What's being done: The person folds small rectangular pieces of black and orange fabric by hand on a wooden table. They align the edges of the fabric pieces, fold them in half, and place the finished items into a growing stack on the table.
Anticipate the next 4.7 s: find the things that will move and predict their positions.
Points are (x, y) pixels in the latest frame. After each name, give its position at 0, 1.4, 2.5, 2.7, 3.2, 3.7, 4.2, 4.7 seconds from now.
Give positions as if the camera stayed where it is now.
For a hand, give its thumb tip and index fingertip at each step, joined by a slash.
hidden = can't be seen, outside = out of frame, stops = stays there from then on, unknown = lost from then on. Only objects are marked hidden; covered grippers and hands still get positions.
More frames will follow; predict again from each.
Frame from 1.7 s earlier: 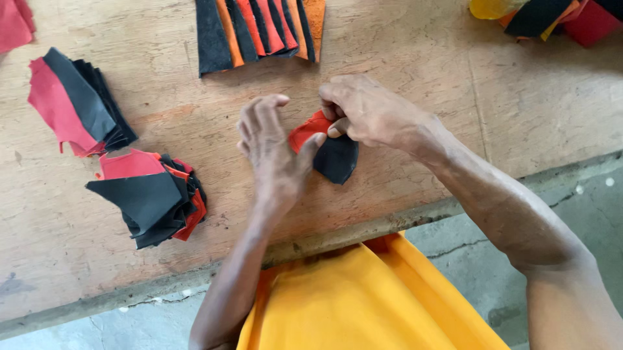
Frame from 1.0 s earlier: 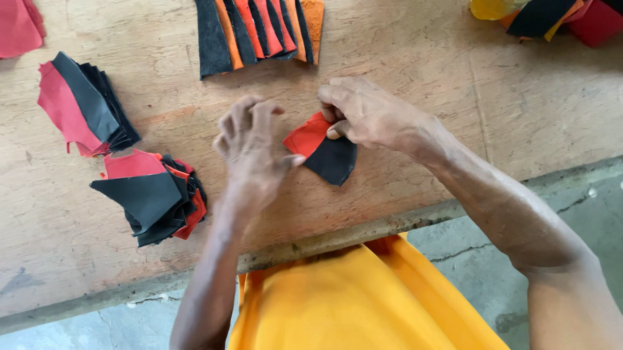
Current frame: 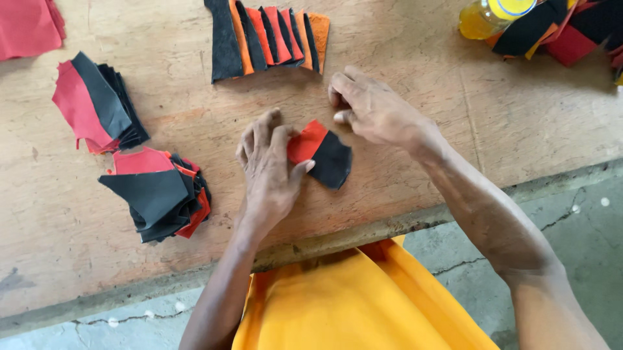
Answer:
red-and-black joined fabric piece: (319, 154) (249, 151) (154, 203) (151, 198) (157, 205) stops
orange fabric piece: (320, 38) (320, 38) (320, 38) (320, 38) (320, 38) (308, 31) (314, 22) (314, 24)
left hand: (311, 168)/(297, 135) (268, 180)/(270, 164) (171, 242)/(108, 223) (176, 243)/(110, 216) (240, 203)/(193, 169) (289, 70)/(284, 31) (293, 68)/(284, 24) (283, 56)/(286, 20)
right hand: (335, 119)/(337, 100) (253, 172)/(250, 163) (138, 218)/(117, 181) (136, 217)/(113, 180) (273, 50)/(269, 37) (304, 45)/(317, 7) (310, 58)/outside (308, 58)/(320, 1)

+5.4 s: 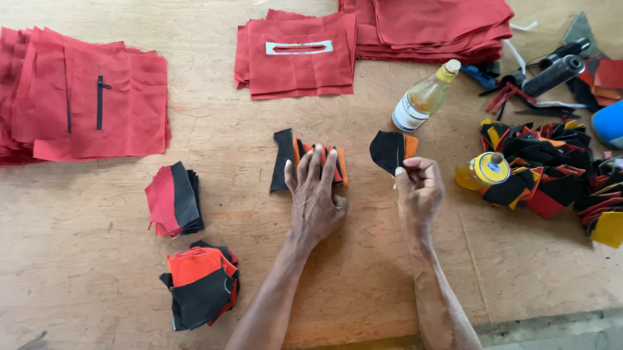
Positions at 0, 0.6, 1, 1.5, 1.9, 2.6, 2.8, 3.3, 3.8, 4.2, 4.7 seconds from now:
orange fabric piece: (409, 150) (352, 195) (358, 199) (375, 182) (363, 191) (351, 206) (352, 206) (376, 253) (367, 274) (365, 272) (361, 267)
black fabric piece: (387, 152) (345, 177) (314, 177) (312, 181) (316, 191) (323, 211) (322, 210) (334, 254) (331, 273) (329, 272) (332, 276)
left hand: (335, 195)/(334, 155) (348, 190)/(341, 158) (318, 182)/(323, 173) (304, 184)/(309, 172) (312, 189)/(306, 167) (317, 193)/(325, 184) (304, 183)/(326, 185) (295, 211)/(339, 227) (293, 231)/(338, 247) (306, 237)/(336, 247) (337, 258)/(339, 249)
right hand: (400, 170)/(410, 163) (350, 199)/(354, 174) (361, 206)/(369, 196) (375, 184)/(383, 162) (364, 190)/(370, 171) (349, 198)/(349, 186) (350, 198)/(350, 185) (373, 239)/(371, 225) (363, 259)/(363, 246) (361, 257)/(363, 245) (359, 254)/(361, 242)

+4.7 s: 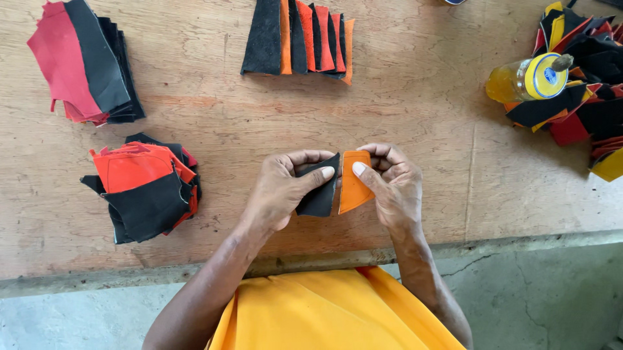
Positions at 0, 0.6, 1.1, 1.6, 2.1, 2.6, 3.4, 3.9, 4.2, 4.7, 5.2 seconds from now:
orange fabric piece: (355, 180) (354, 182) (353, 183) (352, 183) (355, 188) (359, 190) (361, 186) (361, 188) (345, 129) (333, 157) (329, 142)
black fabric piece: (318, 188) (319, 187) (320, 187) (319, 187) (323, 189) (325, 197) (327, 197) (333, 204) (376, 162) (369, 165) (376, 147)
left hand: (330, 170)/(333, 157) (330, 170)/(333, 155) (332, 171)/(334, 157) (333, 171)/(336, 157) (337, 170)/(340, 166) (340, 172)/(345, 173) (340, 173)/(341, 172) (342, 180)/(342, 175) (335, 161)/(339, 140) (347, 174)/(344, 141) (343, 162)/(337, 125)
right hand: (357, 166)/(363, 150) (353, 168)/(360, 152) (353, 168)/(359, 153) (351, 168)/(357, 154) (352, 170)/(353, 159) (355, 174)/(352, 159) (355, 174)/(356, 157) (353, 174)/(352, 159) (361, 173)/(376, 121) (357, 173)/(361, 147) (357, 167)/(379, 122)

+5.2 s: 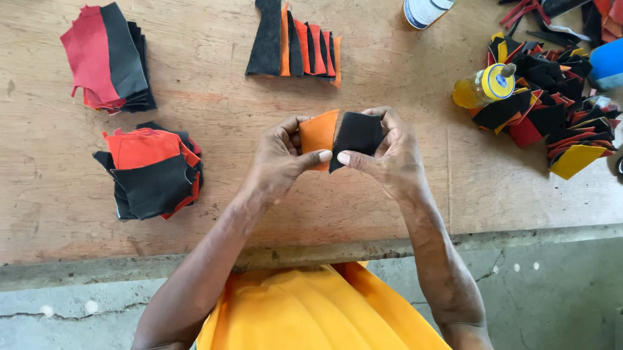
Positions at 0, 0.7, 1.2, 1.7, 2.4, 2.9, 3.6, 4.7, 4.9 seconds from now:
orange fabric piece: (317, 138) (314, 131) (314, 130) (317, 131) (320, 135) (314, 135) (312, 137) (312, 148) (312, 150)
black fabric piece: (357, 138) (354, 127) (349, 129) (349, 131) (349, 137) (350, 135) (347, 135) (346, 147) (346, 148)
left hand: (330, 154)/(324, 125) (328, 147)/(311, 122) (318, 140)/(318, 121) (322, 144)/(320, 129) (326, 150)/(322, 116) (323, 146)/(319, 126) (321, 148)/(316, 128) (326, 153)/(319, 130) (327, 155)/(323, 132)
right hand: (342, 155)/(359, 118) (337, 143)/(343, 125) (335, 148)/(341, 118) (336, 145)/(341, 119) (337, 150)/(337, 129) (341, 146)/(339, 137) (336, 147)/(335, 134) stops

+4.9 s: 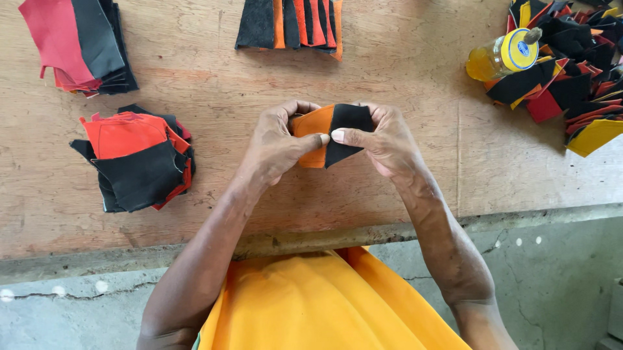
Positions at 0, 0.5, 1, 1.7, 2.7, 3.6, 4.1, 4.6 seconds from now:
orange fabric piece: (311, 134) (311, 149) (309, 146) (308, 146) (305, 145) (303, 148) (306, 150) (310, 157)
black fabric piece: (349, 131) (344, 145) (341, 142) (340, 143) (335, 143) (331, 148) (332, 153) (341, 151)
left hand: (328, 139)/(324, 114) (324, 140)/(323, 120) (323, 131)/(325, 116) (322, 132)/(324, 115) (320, 124)/(318, 109) (317, 123)/(315, 110) (319, 132)/(322, 118) (321, 131)/(321, 123)
right hand: (338, 135)/(338, 118) (338, 138)/(336, 125) (338, 135)/(335, 120) (336, 134)/(334, 121) (335, 129)/(334, 116) (331, 131)/(330, 123) stops

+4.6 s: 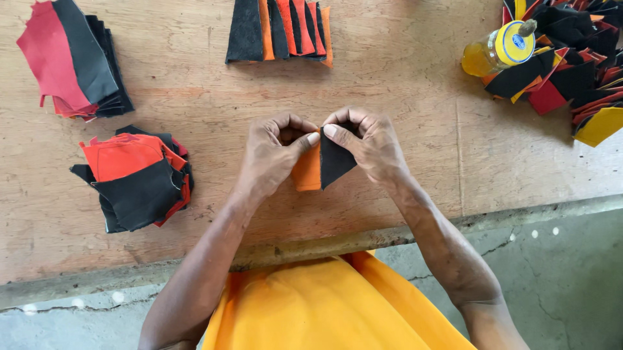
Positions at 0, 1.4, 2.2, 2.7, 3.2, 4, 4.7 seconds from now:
orange fabric piece: (307, 164) (310, 147) (314, 130) (321, 150) (318, 137) (316, 143) (316, 143)
black fabric piece: (337, 157) (342, 143) (349, 124) (350, 146) (348, 127) (345, 133) (345, 133)
left hand: (316, 138)/(316, 130) (320, 142)/(319, 125) (315, 137)/(314, 112) (323, 152)/(328, 122) (325, 162)/(316, 119) (315, 161)/(317, 124) (316, 159)/(319, 125)
right hand: (327, 130)/(325, 129) (325, 144)/(331, 128) (329, 138)/(339, 120) (337, 123)/(336, 125) (360, 166)/(329, 129) (367, 166)/(328, 134) (367, 180)/(326, 155)

